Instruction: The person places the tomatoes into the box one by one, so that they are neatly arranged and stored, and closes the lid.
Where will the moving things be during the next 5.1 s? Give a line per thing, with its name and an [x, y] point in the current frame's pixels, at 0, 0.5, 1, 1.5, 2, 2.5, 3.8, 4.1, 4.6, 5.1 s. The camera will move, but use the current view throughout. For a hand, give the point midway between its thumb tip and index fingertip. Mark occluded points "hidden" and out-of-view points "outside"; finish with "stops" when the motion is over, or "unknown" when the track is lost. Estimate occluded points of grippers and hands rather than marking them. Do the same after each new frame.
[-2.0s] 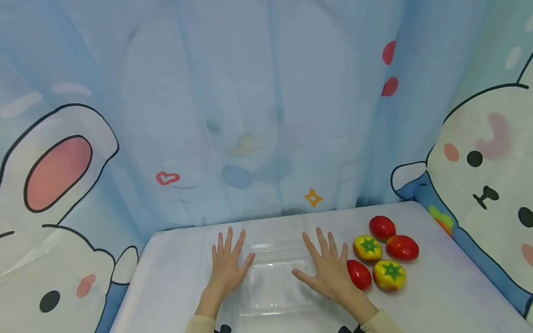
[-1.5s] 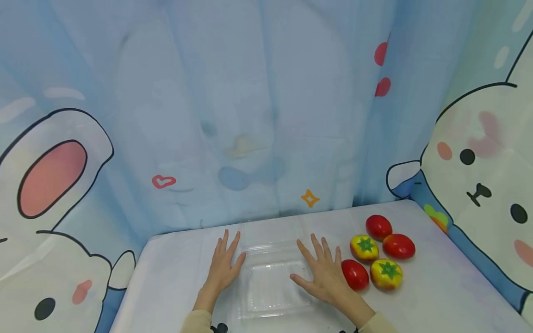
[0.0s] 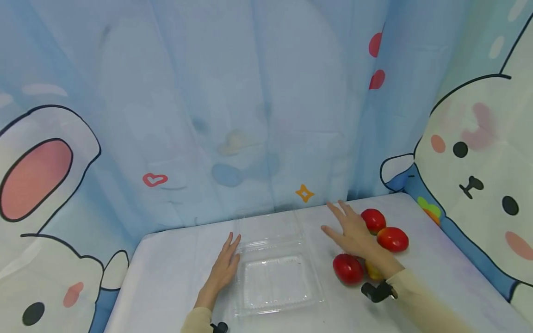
red and yellow tomato: [358, 242] [358, 242] [358, 242] [358, 242] [358, 242] [356, 239] [309, 225] [282, 238] [259, 256] [254, 262]
right hand: [338, 214] [393, 208] [380, 212] [371, 220] [364, 233] [364, 234] [326, 217] [299, 230] [275, 247] [269, 254]

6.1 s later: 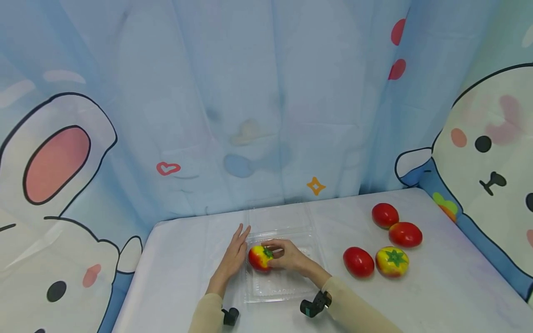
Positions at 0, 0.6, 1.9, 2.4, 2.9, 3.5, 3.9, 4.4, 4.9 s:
right hand: [278, 250] [280, 249] [354, 219] [385, 220] [382, 228] [365, 241] [363, 245] [357, 251] [362, 253]

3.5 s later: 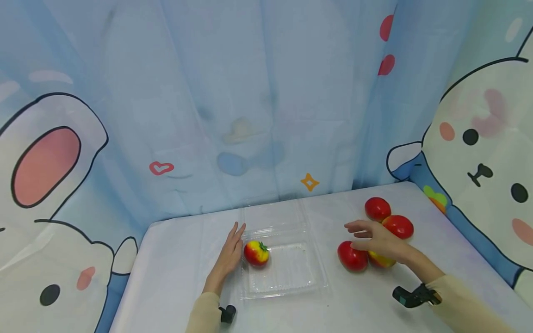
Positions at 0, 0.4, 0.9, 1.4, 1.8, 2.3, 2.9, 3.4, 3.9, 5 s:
red and yellow tomato: [352, 256] [352, 256] [349, 259] [350, 259] [350, 242] [343, 229] [323, 228] [294, 244] [277, 264] [267, 274]
right hand: [359, 235] [357, 239] [351, 246] [356, 247] [357, 232] [352, 221] [332, 220] [304, 236] [285, 255] [277, 263]

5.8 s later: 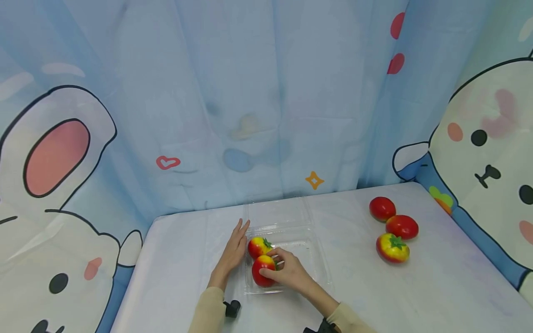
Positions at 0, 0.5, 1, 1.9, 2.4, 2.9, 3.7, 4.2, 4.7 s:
red and yellow tomato: [393, 248] [393, 248] [393, 248] [393, 248] [393, 248] [393, 248] [401, 247] [407, 246] [408, 248]
right hand: [277, 261] [273, 265] [276, 267] [274, 267] [281, 261] [326, 223] [402, 234] [414, 239] [420, 241]

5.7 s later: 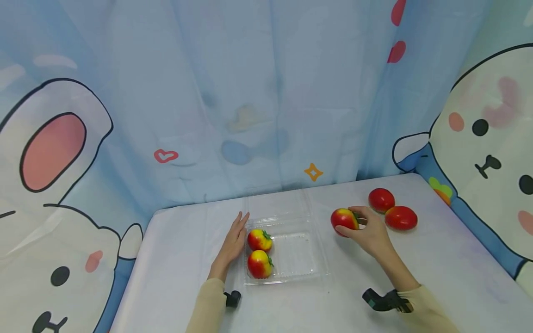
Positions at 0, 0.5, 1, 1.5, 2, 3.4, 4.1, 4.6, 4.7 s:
red and yellow tomato: [345, 221] [295, 230] [281, 240] stops
right hand: [356, 216] [307, 225] [292, 235] [294, 238] [296, 235] [412, 201] [430, 213] [423, 212] [420, 213]

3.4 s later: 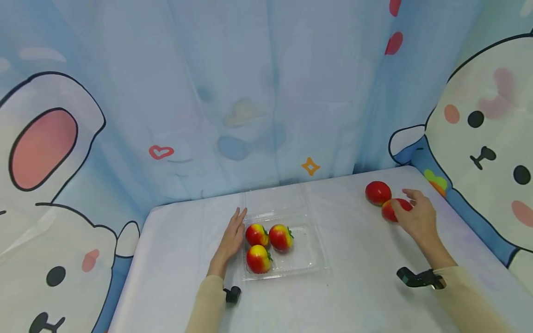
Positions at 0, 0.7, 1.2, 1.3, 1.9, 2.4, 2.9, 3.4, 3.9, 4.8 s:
red and yellow tomato: [396, 210] [396, 211] [394, 213] [393, 214] [390, 220] [371, 221] [338, 213] [310, 222] [304, 229] [302, 236]
right hand: [409, 194] [426, 205] [419, 205] [417, 205] [401, 216] [382, 214] [352, 207] [325, 215] [317, 224] [316, 225]

